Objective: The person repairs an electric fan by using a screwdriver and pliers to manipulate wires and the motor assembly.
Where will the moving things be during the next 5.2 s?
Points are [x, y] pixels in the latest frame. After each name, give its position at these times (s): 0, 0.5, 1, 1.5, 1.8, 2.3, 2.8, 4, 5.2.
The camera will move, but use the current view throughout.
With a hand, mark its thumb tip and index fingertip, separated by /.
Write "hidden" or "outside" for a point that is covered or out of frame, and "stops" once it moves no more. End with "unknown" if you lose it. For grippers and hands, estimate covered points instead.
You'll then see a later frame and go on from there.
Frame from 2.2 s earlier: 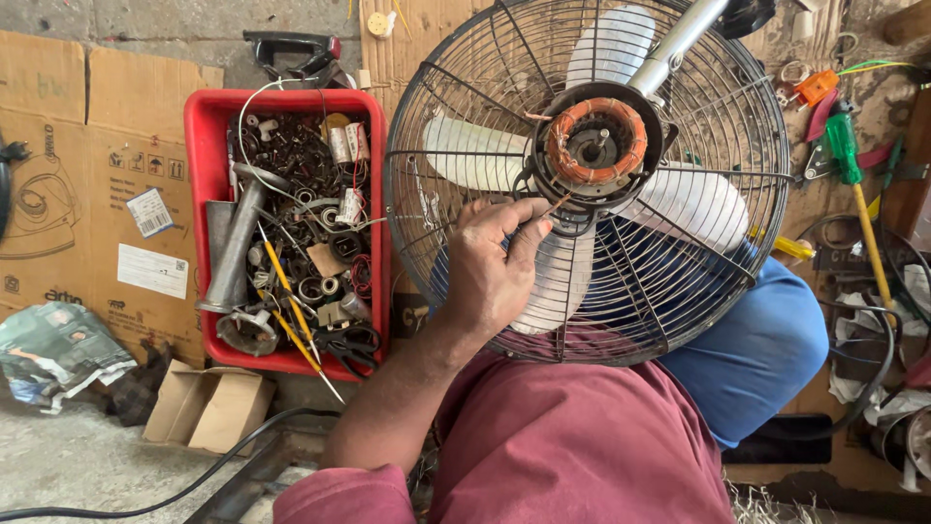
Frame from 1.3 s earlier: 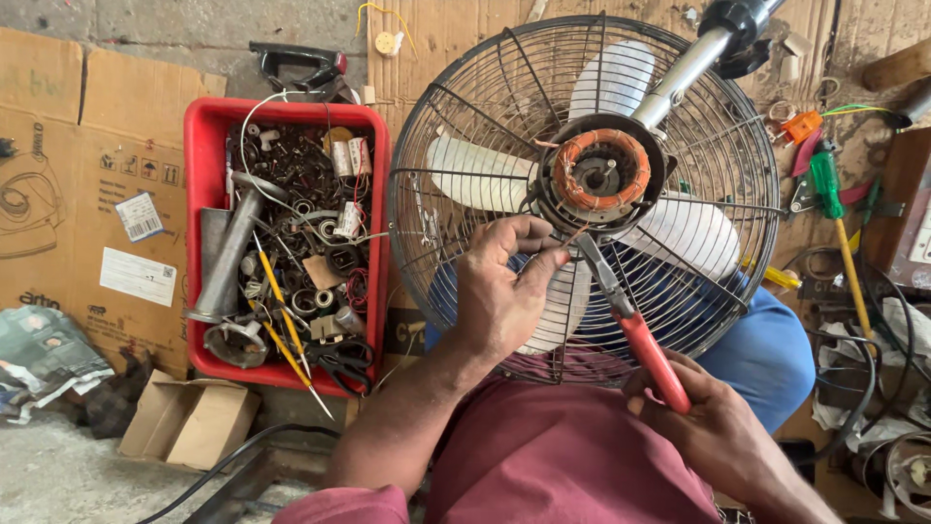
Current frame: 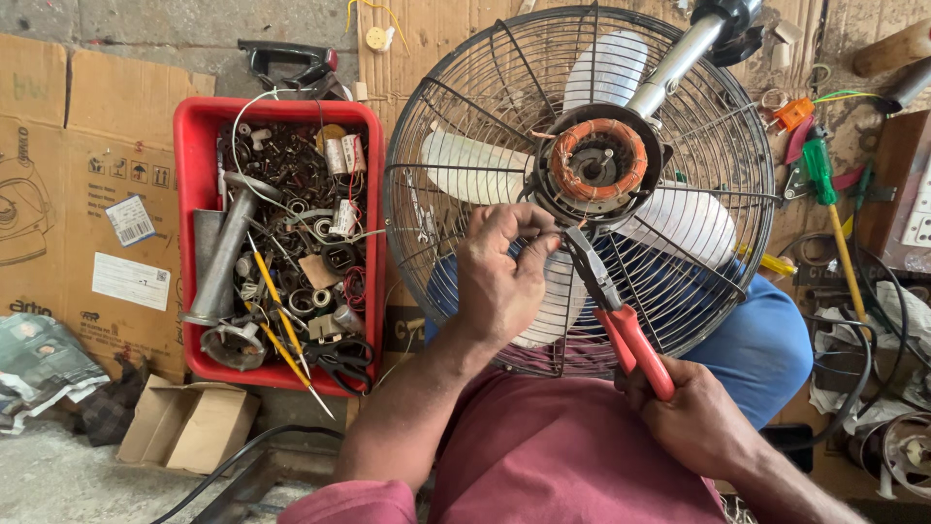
red-handled pliers: [615, 314] [614, 316] [609, 317] [619, 321] [630, 352] [656, 324] [626, 295] [622, 303] [632, 338]
left hand: [551, 235]/[549, 224] [555, 240]/[536, 225] [553, 245]/[534, 237] [534, 223]/[538, 212] [566, 241]/[555, 211] [557, 233]/[549, 220] [558, 233]/[556, 224] [551, 230]/[555, 237] [540, 268]/[540, 275]
right hand: [643, 402]/[632, 398] [640, 408]/[631, 400] [646, 413]/[624, 395] [654, 413]/[627, 382] [664, 434]/[623, 382] [665, 422]/[643, 372] [635, 392]/[627, 368] [642, 393]/[623, 389] [641, 411]/[625, 387]

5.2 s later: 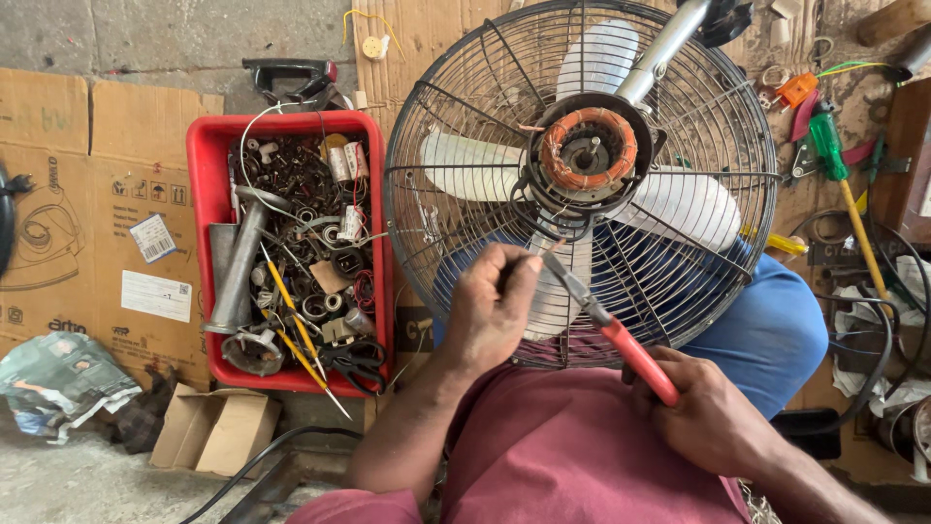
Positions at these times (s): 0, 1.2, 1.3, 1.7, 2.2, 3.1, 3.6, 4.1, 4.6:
red-handled pliers: [611, 329] [784, 348] [770, 369] [757, 348] stops
left hand: [534, 263]/[536, 270] [567, 203]/[568, 201] [570, 203]/[571, 201] [568, 204]/[569, 200] [566, 208]/[569, 201] [565, 215]/[566, 210] [567, 219]/[557, 202] [573, 208]/[566, 210] [566, 216]/[561, 218]
right hand: [646, 403]/[630, 378] [786, 446]/[774, 424] [768, 470]/[766, 453] [790, 332]/[788, 330] [582, 231]/[590, 203] [582, 229]/[584, 220] [749, 215]/[750, 213] [854, 227]/[847, 235] [854, 239]/[855, 248]

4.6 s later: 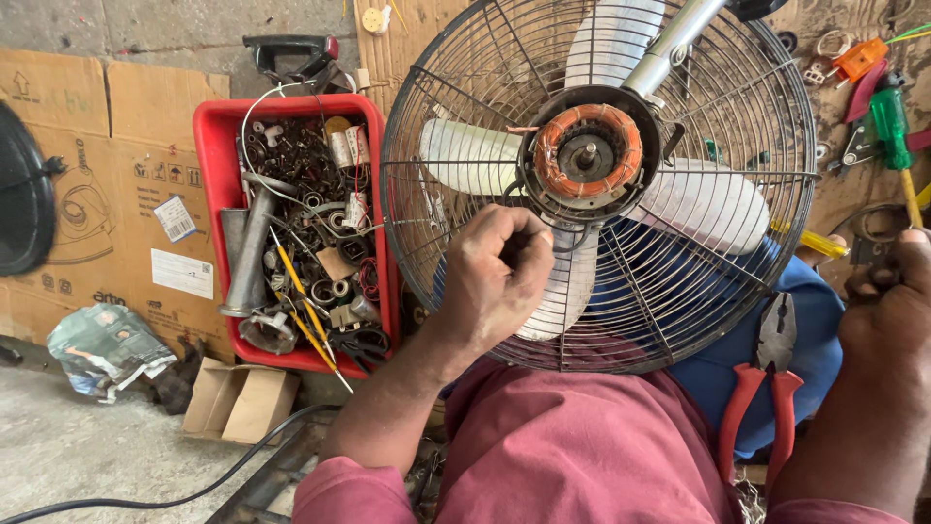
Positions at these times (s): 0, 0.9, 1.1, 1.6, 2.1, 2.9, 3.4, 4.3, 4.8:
red-handled pliers: [767, 383] [767, 383] [767, 383] [767, 383] [760, 394] [543, 363] [491, 320] [487, 304] [490, 291]
left hand: [542, 235]/[537, 237] [517, 133]/[512, 113] [508, 140]/[507, 127] [507, 134]/[508, 114] [501, 117]/[507, 104] [504, 115]/[512, 100] [516, 114]/[521, 104] [513, 115]/[521, 107] [509, 116]/[516, 108]
right hand: [908, 242]/[907, 253] [871, 238]/[883, 241] [870, 242]/[888, 240] [772, 437]/[789, 452] [782, 451]/[767, 433] [592, 414]/[587, 367] [538, 376]/[529, 315] [522, 362]/[524, 328] [517, 352]/[508, 312]

